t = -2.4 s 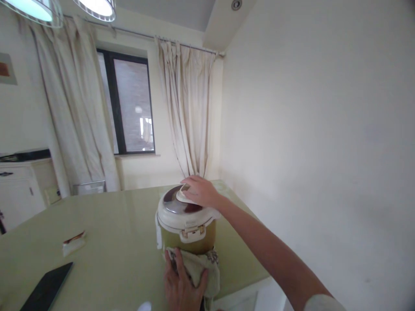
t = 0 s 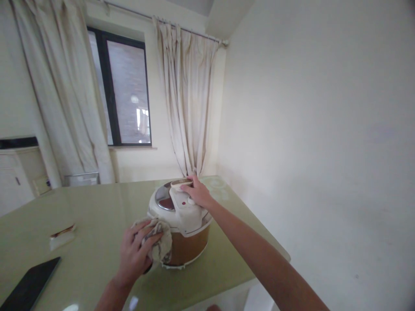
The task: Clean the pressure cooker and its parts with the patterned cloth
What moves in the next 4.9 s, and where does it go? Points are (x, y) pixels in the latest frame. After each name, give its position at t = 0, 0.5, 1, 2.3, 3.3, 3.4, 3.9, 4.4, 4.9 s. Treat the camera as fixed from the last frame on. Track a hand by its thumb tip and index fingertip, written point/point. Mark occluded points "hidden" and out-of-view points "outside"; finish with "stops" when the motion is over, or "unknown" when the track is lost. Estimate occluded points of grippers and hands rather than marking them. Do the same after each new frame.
patterned cloth: (154, 241) (166, 221) (173, 247) (196, 252) (132, 216) (169, 205) (183, 215) (181, 214) (176, 215)
left hand: (151, 239)/(161, 234) (158, 210)/(156, 197) (169, 245)/(172, 232) (214, 245)/(216, 237) (144, 229)/(130, 208) (165, 204)/(164, 188) (193, 197)/(193, 195) (185, 204)/(186, 199) (172, 214)/(174, 198)
right hand: (180, 187)/(185, 180) (175, 188)/(181, 181) (175, 188)/(180, 181) (175, 187)/(181, 181) (177, 185)/(181, 181) (181, 178)/(182, 181) (188, 171)/(182, 181) (184, 175)/(184, 184) (184, 178)/(180, 179)

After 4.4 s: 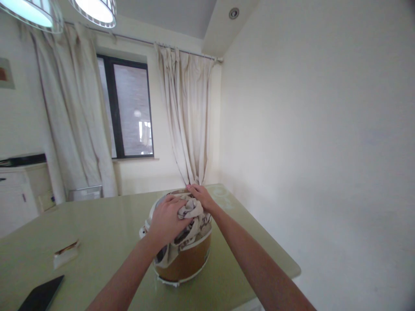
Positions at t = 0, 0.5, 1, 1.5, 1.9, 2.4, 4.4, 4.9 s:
patterned cloth: (184, 225) (180, 226) (164, 216) (182, 260) (193, 238) (193, 242) (196, 249) (140, 270)
left hand: (188, 214)/(188, 209) (175, 225)/(177, 208) (166, 202)/(169, 201) (184, 266)/(187, 262) (217, 235)/(215, 230) (215, 240)/(214, 234) (215, 257)/(220, 244) (146, 258)/(148, 256)
right hand: (187, 185)/(187, 194) (186, 188)/(183, 190) (182, 193)/(179, 192) (183, 191)/(180, 186) (183, 189)/(180, 190) (183, 193)/(180, 190) unknown

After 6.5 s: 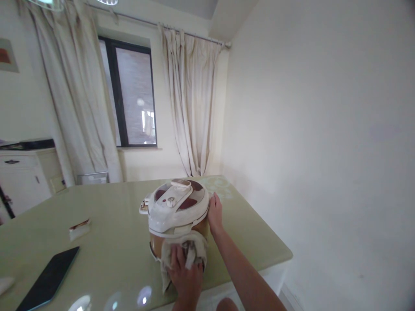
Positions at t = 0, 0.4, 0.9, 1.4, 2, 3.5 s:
patterned cloth: (185, 252) (207, 238) (147, 251) (204, 236) (194, 186) (198, 195)
left hand: (194, 256)/(195, 245) (214, 249)/(219, 245) (150, 241)/(148, 246) (192, 243)/(203, 233) (183, 182)/(186, 179) (179, 178)/(186, 177)
right hand: (212, 196)/(213, 192) (211, 196)/(208, 190) (211, 196)/(209, 192) (199, 259)/(205, 214) (191, 188)/(192, 186) (188, 204)/(194, 199)

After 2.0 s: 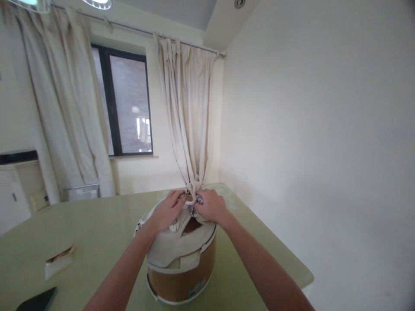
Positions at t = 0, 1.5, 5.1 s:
patterned cloth: (196, 200) (202, 213) (210, 210)
right hand: (194, 204)/(194, 201) (192, 226)/(198, 218) (199, 201)/(200, 201)

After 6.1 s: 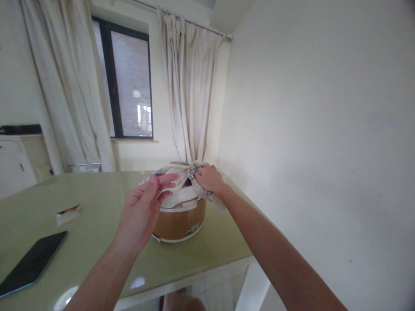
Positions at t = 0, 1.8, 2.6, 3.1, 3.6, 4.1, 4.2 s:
patterned cloth: (202, 180) (203, 179) (202, 181) (204, 182) (217, 123) (196, 176) (200, 176)
left hand: (161, 176)/(171, 179) (183, 167)/(185, 164) (183, 165)/(184, 162) stops
right hand: (194, 173)/(195, 176) (197, 167)/(195, 169) (192, 167)/(193, 170) (196, 167)/(195, 169) (227, 117)/(226, 103) (186, 189)/(192, 173) (188, 183)/(196, 172)

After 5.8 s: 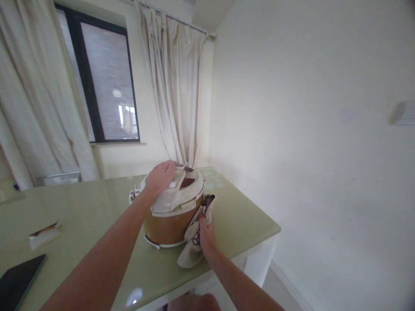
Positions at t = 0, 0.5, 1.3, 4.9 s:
patterned cloth: (196, 232) (189, 230) (202, 216) (198, 189)
right hand: (204, 210)/(202, 205) (171, 239)/(177, 221) (197, 213)/(198, 201) (188, 182)/(188, 179)

